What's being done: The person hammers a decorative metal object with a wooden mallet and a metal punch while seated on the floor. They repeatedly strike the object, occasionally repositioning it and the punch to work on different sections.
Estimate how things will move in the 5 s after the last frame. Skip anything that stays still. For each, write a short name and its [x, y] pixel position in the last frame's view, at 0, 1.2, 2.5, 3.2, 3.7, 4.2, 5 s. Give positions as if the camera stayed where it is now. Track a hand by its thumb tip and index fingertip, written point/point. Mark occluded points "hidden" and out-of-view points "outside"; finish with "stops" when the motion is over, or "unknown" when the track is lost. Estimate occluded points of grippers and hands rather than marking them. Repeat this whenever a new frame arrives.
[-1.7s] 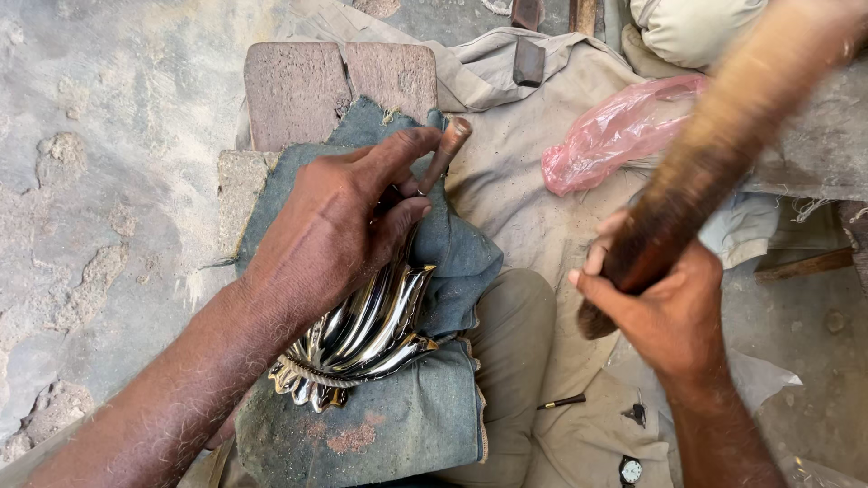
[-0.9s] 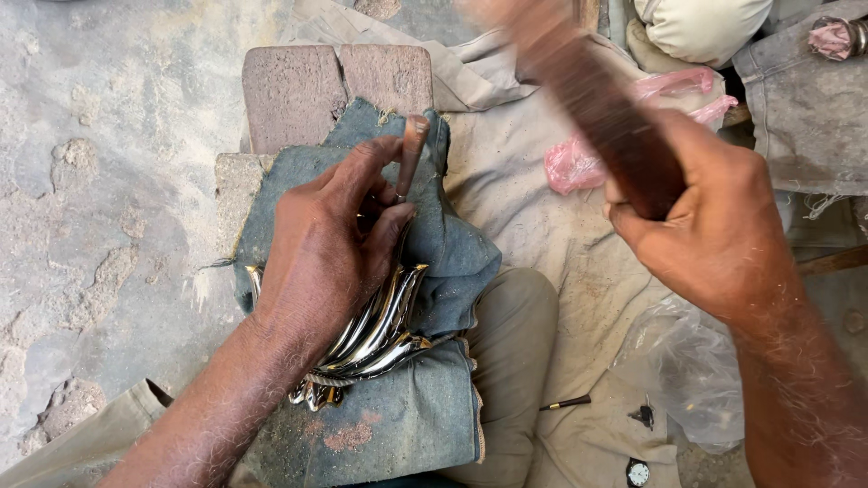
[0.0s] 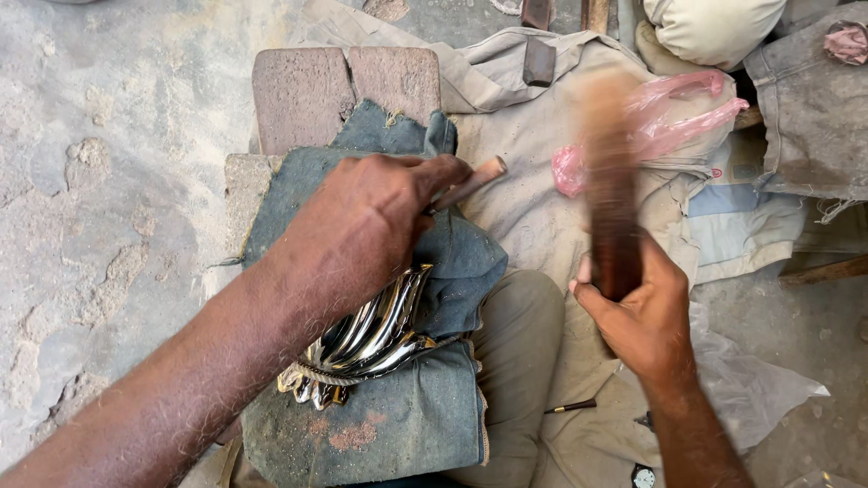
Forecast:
flat wooden mallet stick: [612, 210] [622, 168] [549, 56] [546, 129] [603, 203] [615, 263] [663, 224]
small metal punch: [464, 188] [419, 155] [354, 158] [413, 158] [453, 174] [482, 204] [404, 166]
left hand: [414, 195]/[458, 174] [409, 206]/[415, 137] [390, 195]/[346, 153] [405, 217]/[400, 162] [425, 213]/[445, 162] [441, 198]/[470, 193] [404, 222]/[400, 172]
right hand: [578, 282]/[591, 243] [628, 258]/[645, 201] [625, 126]/[602, 45] [609, 227]/[609, 185] [587, 276]/[603, 255] [558, 320]/[573, 300] [592, 310]/[620, 266]

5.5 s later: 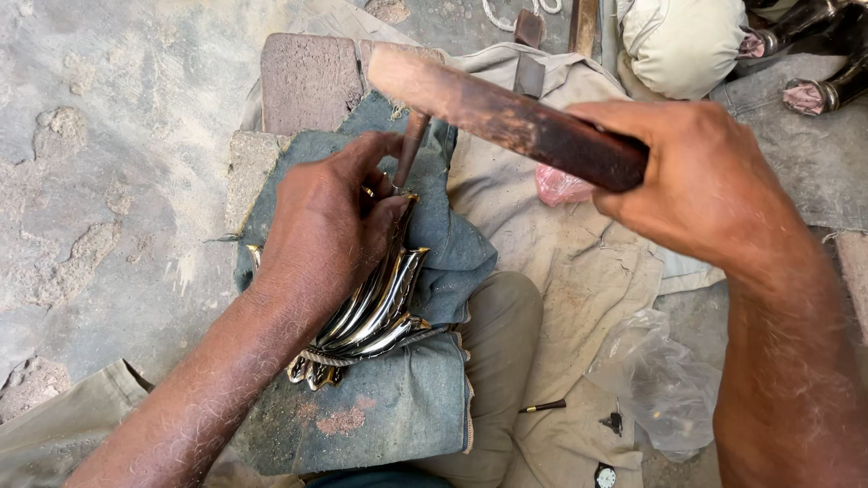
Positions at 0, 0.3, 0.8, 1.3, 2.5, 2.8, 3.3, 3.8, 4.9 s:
flat wooden mallet stick: [526, 125] [506, 77] [504, 81] [526, 69] [533, 80] [539, 139] [594, 192] [614, 237] [569, 330]
small metal punch: [408, 153] [398, 147] [389, 149] [357, 167] [378, 173] [414, 160] [457, 181] [462, 191] [484, 226]
left hand: [400, 205]/[402, 148] [404, 201]/[394, 143] [393, 191]/[387, 153] [387, 211]/[353, 166] [396, 215]/[372, 163] [404, 209]/[410, 163] [422, 215]/[452, 170] [427, 235]/[463, 176] [456, 223]/[466, 222]
right hand: [607, 197]/[581, 132] [557, 155]/[540, 74] [560, 162]/[542, 78] [578, 121]/[570, 54] [568, 174]/[549, 51] [584, 223]/[555, 149] [570, 264]/[580, 206] [565, 298]/[587, 266] [520, 358]/[544, 337]

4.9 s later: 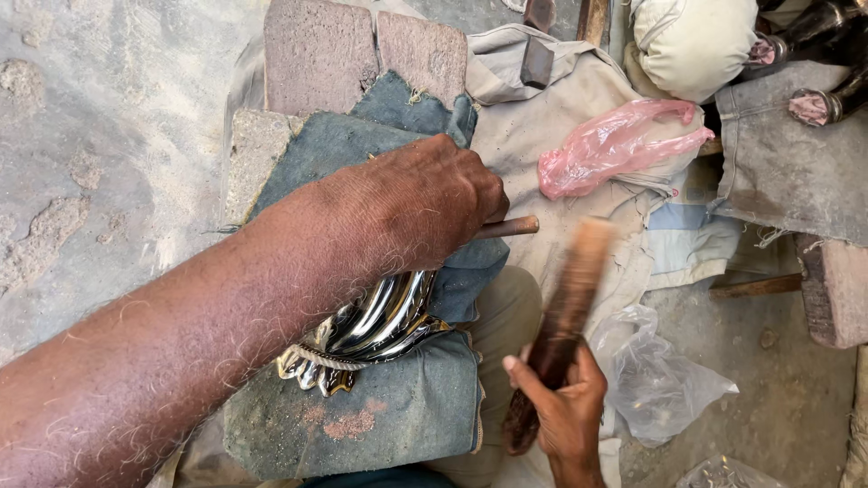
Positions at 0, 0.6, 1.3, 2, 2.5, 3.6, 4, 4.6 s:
flat wooden mallet stick: [559, 332] [521, 388] hidden hidden hidden outside outside [464, 409]
small metal punch: [496, 229] [483, 158] [390, 377] [387, 392] [386, 386] [334, 375] outside [390, 186]
left hand: [468, 225]/[476, 223] [430, 227]/[473, 153] [423, 425]/[403, 356] [420, 440]/[398, 370] [424, 432]/[394, 362] [382, 416]/[350, 364] outside [391, 244]/[387, 195]
right hand: [513, 360]/[537, 340] [482, 420]/[500, 387] outside/[443, 466] outside/[444, 472] outside/[428, 465] [495, 456]/[504, 445] [453, 375]/[461, 334] [428, 461]/[451, 385]

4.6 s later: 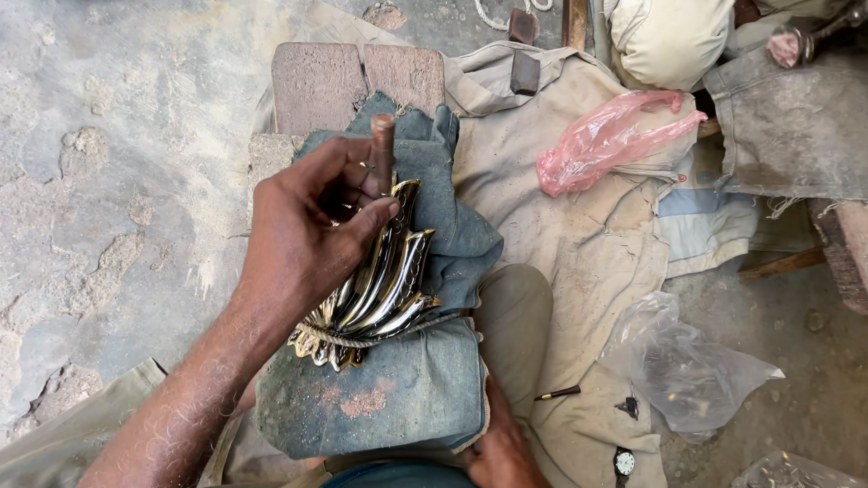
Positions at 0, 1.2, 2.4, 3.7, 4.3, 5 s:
flat wooden mallet stick: [490, 396] [516, 105] [647, 16] [627, 58] [530, 135] [573, 270]
small metal punch: [384, 160] [417, 143] [381, 138] [394, 159] [405, 161] [476, 199]
left hand: [390, 209]/[383, 169] [404, 195]/[413, 139] [392, 193]/[375, 138] [403, 202]/[387, 154] [404, 204]/[402, 152] [440, 212]/[479, 183]
right hand: [458, 446]/[474, 370] [587, 168]/[547, 96] [603, 62]/[616, 7] [572, 122]/[593, 64] [576, 215]/[547, 176] [546, 319]/[559, 296]

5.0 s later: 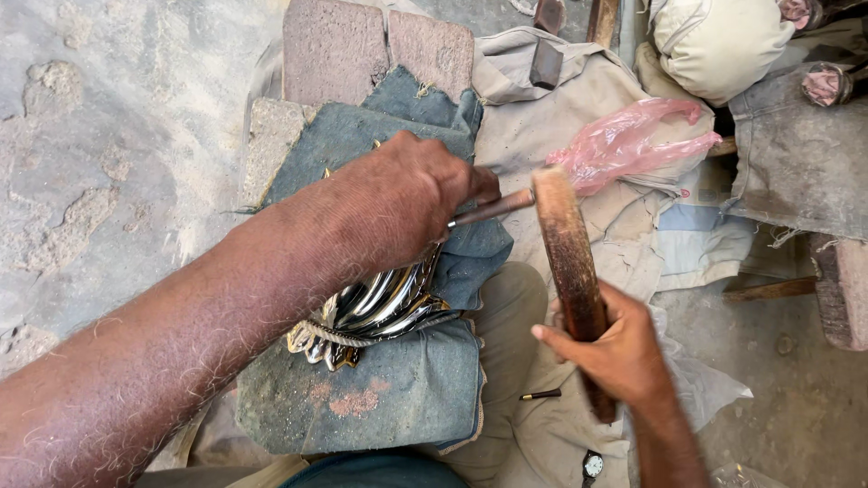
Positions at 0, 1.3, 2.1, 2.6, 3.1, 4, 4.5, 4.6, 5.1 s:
flat wooden mallet stick: [575, 285] [685, 420] [645, 96] [578, 129] [610, 194] [671, 350] [649, 381] [655, 393] [697, 177]
small metal punch: [490, 209] [481, 211] [405, 167] [436, 171] [461, 181] [503, 263] [496, 289] [491, 280] [405, 185]
left hand: [450, 220]/[494, 192] [446, 209]/[517, 209] [415, 224]/[399, 178] [425, 231]/[415, 197] [428, 227]/[440, 191] [466, 236]/[519, 245] [458, 256]/[495, 267] [469, 271]/[509, 272] [412, 234]/[393, 190]
right hand: [543, 334]/[558, 312] [583, 361]/[615, 361] [636, 173]/[663, 94] [596, 219]/[602, 131] [599, 280]/[606, 212] [568, 340]/[583, 344] [568, 347]/[589, 346] [570, 349]/[597, 349] [600, 277]/[624, 216]

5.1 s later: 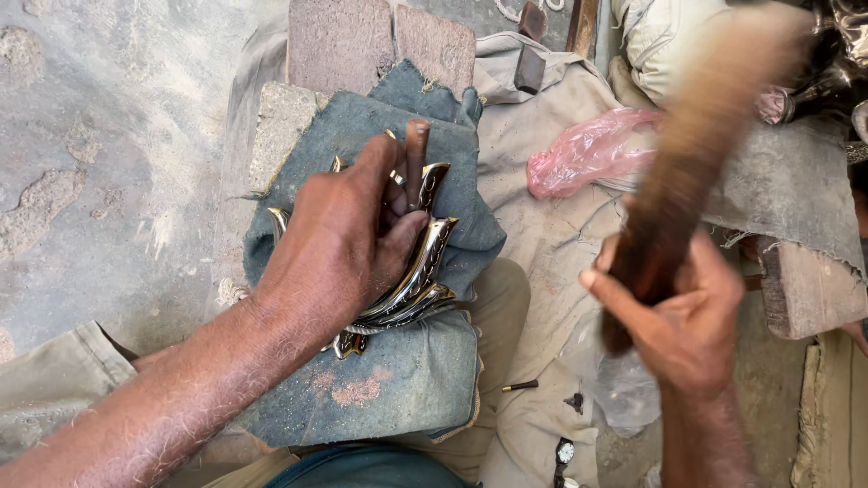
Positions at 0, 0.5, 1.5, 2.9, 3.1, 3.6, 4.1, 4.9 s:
flat wooden mallet stick: [685, 176] [572, 141] [599, 245] [702, 404] [684, 420] [620, 117] [567, 179] [609, 266]
small metal punch: [415, 168] [430, 168] [488, 214] [484, 209] [427, 187] [401, 177] [448, 190] [474, 236]
left hand: [418, 218]/[403, 172] [420, 224]/[410, 184] [442, 216]/[489, 198] [442, 227]/[469, 216] [417, 241]/[415, 201] [410, 236]/[389, 198] [421, 238]/[438, 191] [438, 251]/[477, 216]
right hand: [593, 266]/[617, 210] [644, 200]/[611, 126] [577, 295]/[598, 256] [577, 366]/[624, 368] [542, 371]/[606, 350] [657, 196]/[673, 152] [611, 241]/[612, 199] [542, 321]/[567, 297]

